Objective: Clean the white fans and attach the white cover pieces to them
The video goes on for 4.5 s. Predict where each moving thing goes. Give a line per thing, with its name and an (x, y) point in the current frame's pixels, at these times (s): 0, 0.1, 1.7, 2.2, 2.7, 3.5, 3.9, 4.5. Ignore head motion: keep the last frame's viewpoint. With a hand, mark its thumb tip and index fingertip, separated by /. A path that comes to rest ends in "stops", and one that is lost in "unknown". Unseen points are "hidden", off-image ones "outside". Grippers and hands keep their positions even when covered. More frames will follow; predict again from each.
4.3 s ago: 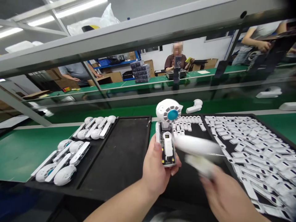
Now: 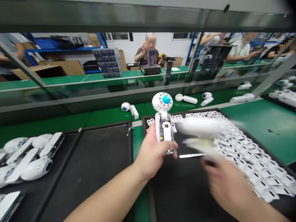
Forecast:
cloth-wrapped mallet with black handle: (187, 152) (186, 149) (182, 185) (182, 185) (182, 185) (182, 185) (182, 185) (178, 174)
white handheld fan: (163, 122) (165, 127) (101, 114) stops
white handheld fan: hidden hidden hidden (95, 206) (125, 156) (180, 160) (164, 156) (159, 153)
white cover piece: hidden hidden (154, 126) (182, 156) (200, 178) (183, 177) (164, 171) (159, 161)

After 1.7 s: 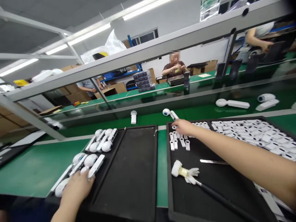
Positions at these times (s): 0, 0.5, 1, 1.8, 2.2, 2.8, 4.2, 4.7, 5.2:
cloth-wrapped mallet with black handle: (199, 182) (199, 182) (199, 182) (199, 182) (199, 182) (192, 167) (200, 182) (200, 182) (199, 175)
white handheld fan: hidden (134, 167) (151, 144) (186, 148) (173, 142) (168, 136) (156, 116) stops
white handheld fan: hidden hidden (95, 170) (95, 170) (95, 170) (95, 170) (94, 168) (96, 164) (175, 149)
white cover piece: (175, 128) (196, 153) (209, 170) (191, 164) (176, 157) (171, 146) hidden hidden hidden
white cover piece: hidden hidden hidden hidden hidden hidden (184, 140) (195, 149) (183, 167)
right hand: (172, 128)/(171, 125) (194, 152)/(189, 145) (208, 167)/(206, 162) (191, 164)/(192, 159) (202, 184)/(200, 167) (209, 183)/(207, 187) (194, 144)/(186, 144) (199, 150)/(195, 148) (185, 168)/(184, 162)

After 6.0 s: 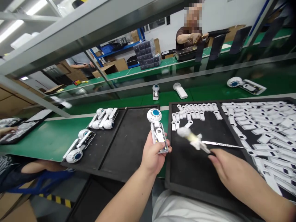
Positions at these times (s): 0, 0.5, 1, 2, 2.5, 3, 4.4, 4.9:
cloth-wrapped mallet with black handle: (198, 144) (194, 152) (194, 154) (195, 156) (195, 156) (195, 156) (192, 152) (187, 150)
white handheld fan: (157, 129) (164, 126) (164, 124) (165, 78) stops
white handheld fan: (111, 120) (111, 120) (111, 120) (106, 117) (108, 125) (123, 132) (158, 135) (162, 131)
white cover piece: (160, 136) (169, 136) (166, 133) hidden hidden hidden hidden hidden
white cover piece: hidden hidden hidden (179, 109) (197, 128) (204, 164) (161, 141) (162, 137)
left hand: (166, 144)/(162, 132) (177, 151)/(171, 133) (157, 127)/(163, 127) (112, 122)/(105, 120) (109, 129)/(102, 130) (127, 130)/(120, 125) (167, 151)/(162, 136) (176, 155)/(170, 131)
right hand: (215, 161)/(213, 160) (204, 167)/(204, 173) unknown

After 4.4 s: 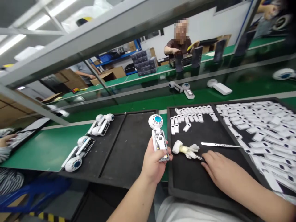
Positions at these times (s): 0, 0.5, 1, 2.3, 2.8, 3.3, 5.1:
cloth-wrapped mallet with black handle: (192, 154) (186, 150) (187, 155) hidden (215, 172) (233, 150) (192, 149)
white handheld fan: (158, 137) (159, 133) (160, 128) (157, 130) (157, 131) (158, 127) (151, 134)
white cover piece: (161, 142) (162, 138) (163, 134) (160, 137) (160, 136) (162, 135) (156, 141)
left hand: (167, 152)/(162, 138) (176, 154)/(168, 132) (151, 131)/(161, 130) (153, 129)/(161, 131) (144, 127)/(158, 122) (143, 127)/(159, 122) (158, 140)/(156, 135)
right hand: (205, 161)/(205, 163) (193, 162)/(193, 170) (204, 173)/(199, 173) unknown

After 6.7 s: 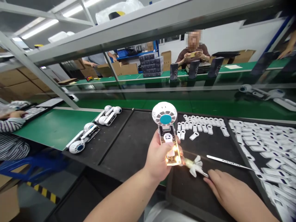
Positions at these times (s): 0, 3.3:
white handheld fan: (167, 133) (197, 89)
right hand: (206, 179)/(212, 185) (210, 146)/(211, 139)

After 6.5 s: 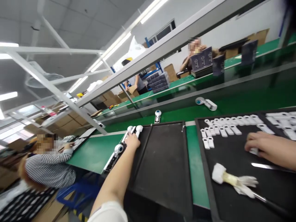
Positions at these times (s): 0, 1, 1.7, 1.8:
white handheld fan: (138, 132) (253, 131) (238, 129) (239, 130)
white cover piece: (254, 150) (260, 147) (246, 144) (244, 145)
left hand: (139, 136)/(135, 134) (256, 157)/(246, 127) (251, 158)/(235, 129) (251, 158)/(235, 129)
right hand: (237, 141)/(230, 135) (254, 152)/(257, 142) (239, 148)/(250, 144) (238, 150)/(247, 145)

